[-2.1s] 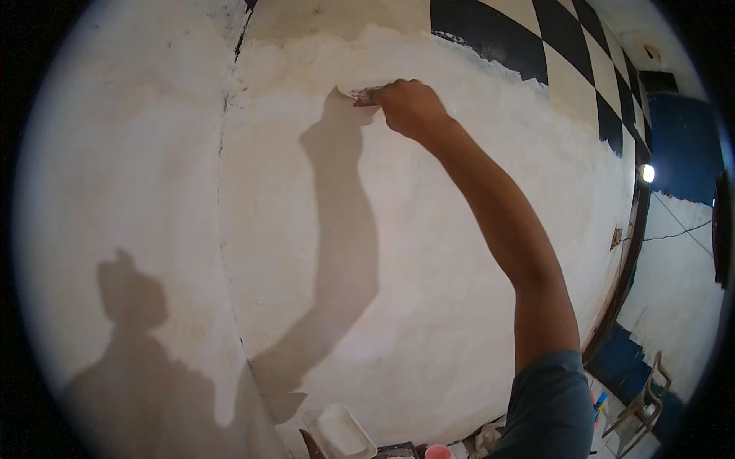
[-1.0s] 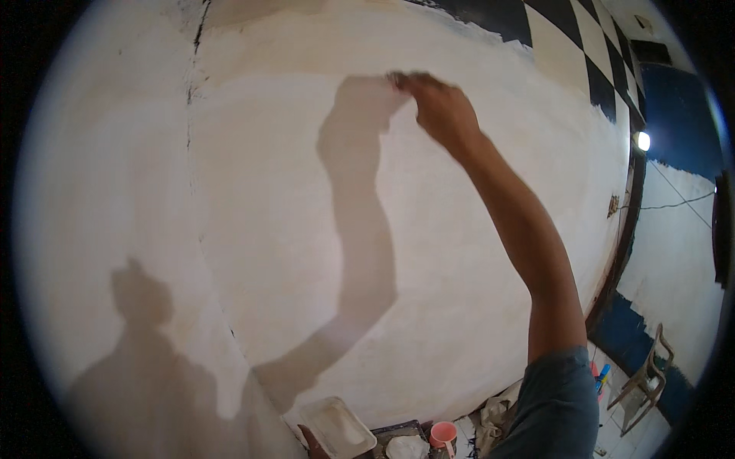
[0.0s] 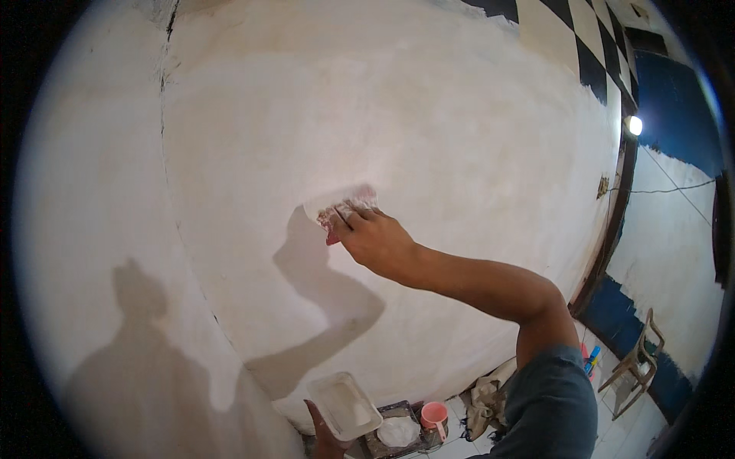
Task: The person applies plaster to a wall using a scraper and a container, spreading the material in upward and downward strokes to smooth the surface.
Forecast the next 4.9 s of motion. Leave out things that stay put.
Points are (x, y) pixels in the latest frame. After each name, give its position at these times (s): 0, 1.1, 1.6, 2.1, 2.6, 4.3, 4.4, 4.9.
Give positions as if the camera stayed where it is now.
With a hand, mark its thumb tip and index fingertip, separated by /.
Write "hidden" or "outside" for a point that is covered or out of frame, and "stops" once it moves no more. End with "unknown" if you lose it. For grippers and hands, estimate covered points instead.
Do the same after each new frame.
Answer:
red plastic scraper: (342, 209) (452, 363) (466, 384) (466, 382) (474, 375) (466, 381) (465, 381) (456, 384)
white rectangular plaster container: (345, 406) (409, 408) (446, 398) (456, 391) (465, 388) (468, 387) (466, 387) (435, 396)
left hand: (309, 401)/(340, 386) (371, 404)/(399, 390) (412, 391)/(445, 378) (427, 382)/(460, 372) (432, 379)/(464, 368) (437, 375)/(468, 368) (439, 377)/(469, 368) (397, 392)/(428, 379)
right hand: (366, 219)/(352, 198) (464, 363)/(458, 355) (477, 371)/(479, 367) (476, 372)/(478, 368) (482, 364)/(484, 361) (474, 370)/(473, 368) (474, 369)/(471, 367) (464, 374)/(458, 372)

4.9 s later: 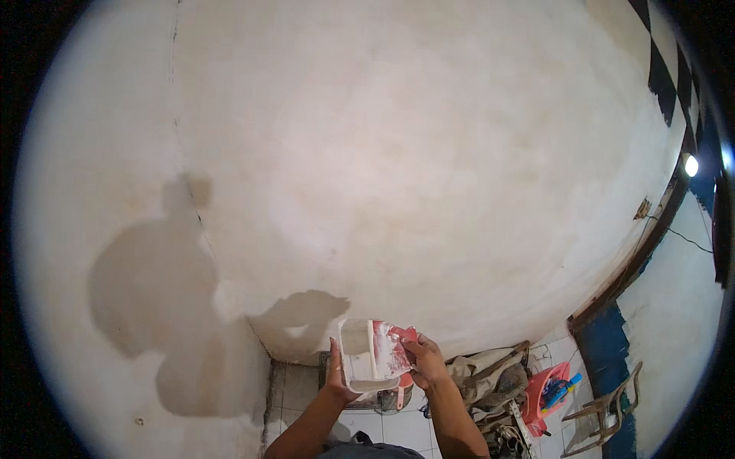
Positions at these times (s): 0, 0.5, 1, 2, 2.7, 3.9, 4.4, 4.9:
red plastic scraper: (393, 350) (440, 262) (493, 28) outside (554, 43) (569, 51) (386, 23) (386, 34)
white rectangular plaster container: (367, 356) (349, 355) (355, 346) stops
left hand: (329, 339)/(368, 336) (305, 341)/(345, 328) (313, 330)/(352, 320) (313, 330)/(354, 319) (319, 329)/(360, 319) (321, 326)/(360, 318) (316, 328)/(350, 314) (315, 327)/(345, 311)
right hand: (405, 343)/(400, 338) (466, 268)/(451, 244) (473, 46)/(474, 34) outside (553, 55)/(552, 51) (574, 53)/(577, 54) (418, 46)/(403, 36) (425, 51)/(401, 38)

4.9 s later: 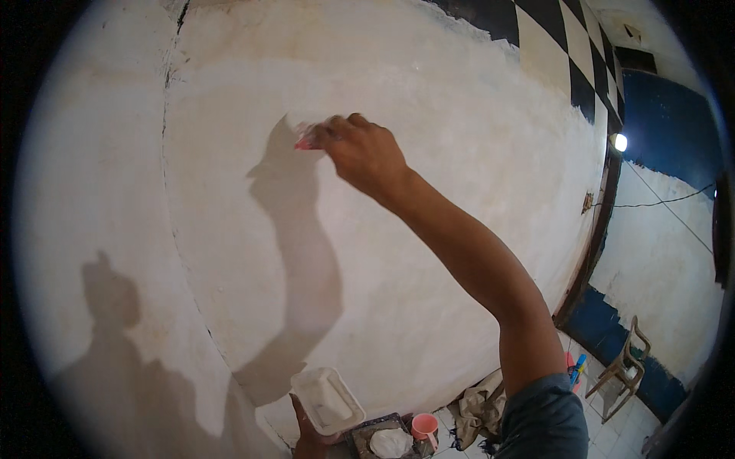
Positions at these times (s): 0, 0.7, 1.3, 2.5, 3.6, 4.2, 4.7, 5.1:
red plastic scraper: (310, 134) (407, 102) (391, 193) (365, 226) (389, 281) (393, 318) (368, 409) (361, 412)
white rectangular plaster container: (327, 400) (332, 404) (329, 406) (326, 411) (330, 411) (341, 414) stops
left hand: (289, 392)/(313, 375) (296, 397)/(327, 384) (289, 401)/(321, 388) (291, 402)/(321, 390) (293, 404)/(322, 390) (298, 408)/(329, 395) (302, 408)/(335, 400) (306, 408)/(340, 403)
right hand: (343, 145)/(323, 136) (425, 118)/(403, 105) (406, 207)/(391, 196) (378, 240)/(364, 229) (390, 301)/(386, 287) (393, 339)/(388, 328) (379, 401)/(389, 379) (368, 404)/(377, 383)

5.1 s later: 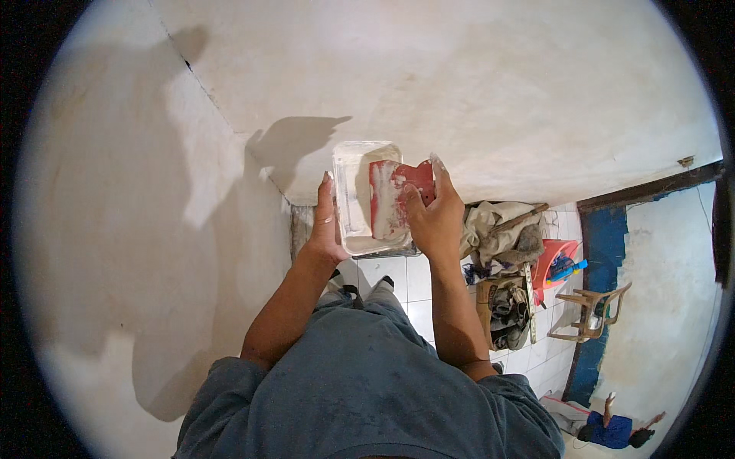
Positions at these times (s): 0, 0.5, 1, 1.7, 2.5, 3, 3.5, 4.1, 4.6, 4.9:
red plastic scraper: (399, 195) (392, 196) (389, 195) (395, 194) (429, 157) (433, 132) (542, 30) (426, 134) (527, 27) (503, 118)
white rectangular plaster container: (369, 197) (377, 198) (385, 200) (361, 206) (352, 205) (345, 206) (348, 208) (350, 205) (347, 205) (343, 206)
left hand: (322, 172)/(371, 171) (337, 167)/(386, 171) (344, 170)/(390, 168) (309, 181)/(369, 180) (299, 186)/(351, 178) (295, 193)/(338, 178) (301, 193)/(345, 179) (296, 190)/(342, 178) (294, 189)/(339, 175) (289, 190)/(337, 174)
right hand: (413, 188)/(435, 159) (407, 191)/(428, 165) (406, 190)/(426, 165) (414, 189)/(417, 176) (441, 170)/(439, 158) (444, 137)/(443, 130) (566, 44)/(560, 43) (435, 136)/(435, 133) (555, 43)/(545, 34) (510, 124)/(515, 109)

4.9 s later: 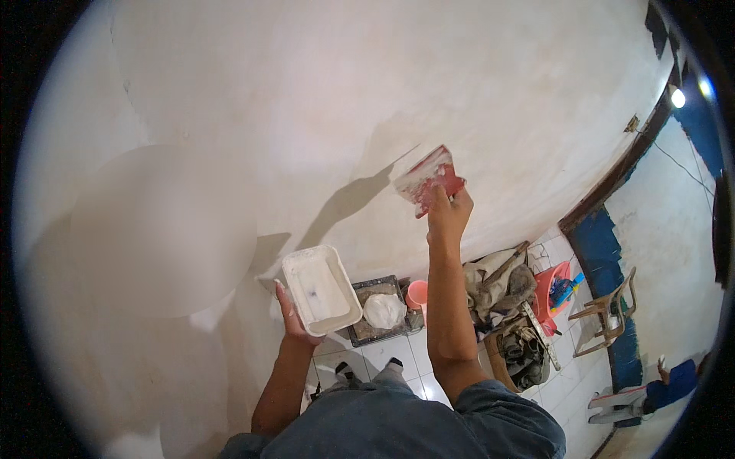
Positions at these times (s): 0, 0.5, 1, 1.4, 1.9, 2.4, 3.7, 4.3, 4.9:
red plastic scraper: (430, 180) (409, 173) (373, 171) (447, 87) (462, 166) hidden (361, 166) (385, 212) (385, 141)
white rectangular plaster container: (322, 290) (319, 287) (312, 285) (312, 284) (313, 286) (309, 289) (298, 295) (300, 297) (315, 288)
left hand: (274, 283)/(312, 265) (272, 280)/(309, 263) (266, 278)/(302, 260) (266, 280)/(302, 262) (266, 279)/(302, 263) (262, 281)/(298, 263) (252, 291)/(285, 271) (253, 286)/(289, 272) (260, 277)/(303, 258)
right hand: (435, 183)/(438, 168) (409, 184)/(407, 177) (366, 176)/(368, 165) (433, 110)/(442, 93) (450, 175)/(457, 167) outside (357, 184)/(356, 165) (374, 231)/(371, 218) (365, 161)/(369, 138)

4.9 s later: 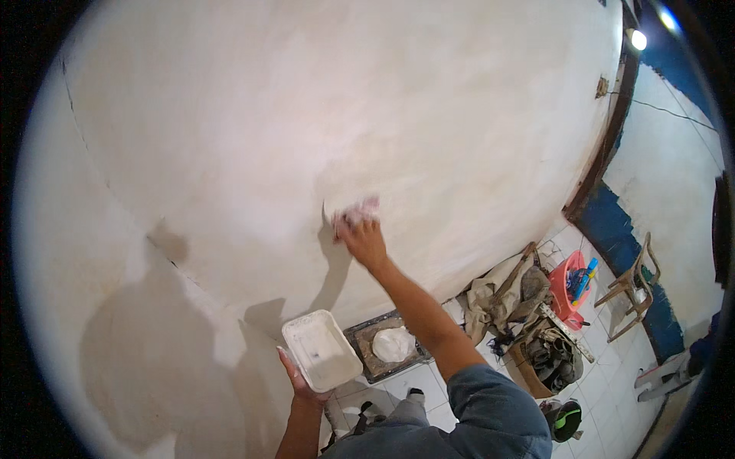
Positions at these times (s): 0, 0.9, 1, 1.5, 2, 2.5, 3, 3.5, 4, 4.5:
red plastic scraper: (354, 213) (434, 291) (433, 294) (432, 305) (427, 304) (420, 307) (415, 310) (398, 295) (357, 188) (350, 181)
white rectangular plaster container: (322, 350) (395, 323) (397, 322) (406, 320) (407, 319) (422, 315) (414, 321) (379, 320) (333, 296) (321, 308)
left hand: (277, 350)/(309, 329) (357, 329)/(382, 306) (359, 327)/(385, 305) (373, 317)/(405, 299) (378, 316)/(408, 301) (389, 311)/(416, 297) (376, 319)/(413, 304) (334, 331)/(371, 302) (289, 306)/(324, 280) (279, 312)/(309, 292)
right hand: (343, 235)/(338, 217) (446, 288)/(447, 276) (448, 289)/(450, 276) (439, 298)/(442, 280) (436, 299)/(438, 283) (428, 301)/(428, 286) (425, 300)/(421, 289) (418, 291)/(413, 279) (375, 197)/(377, 188) (346, 207)/(365, 176)

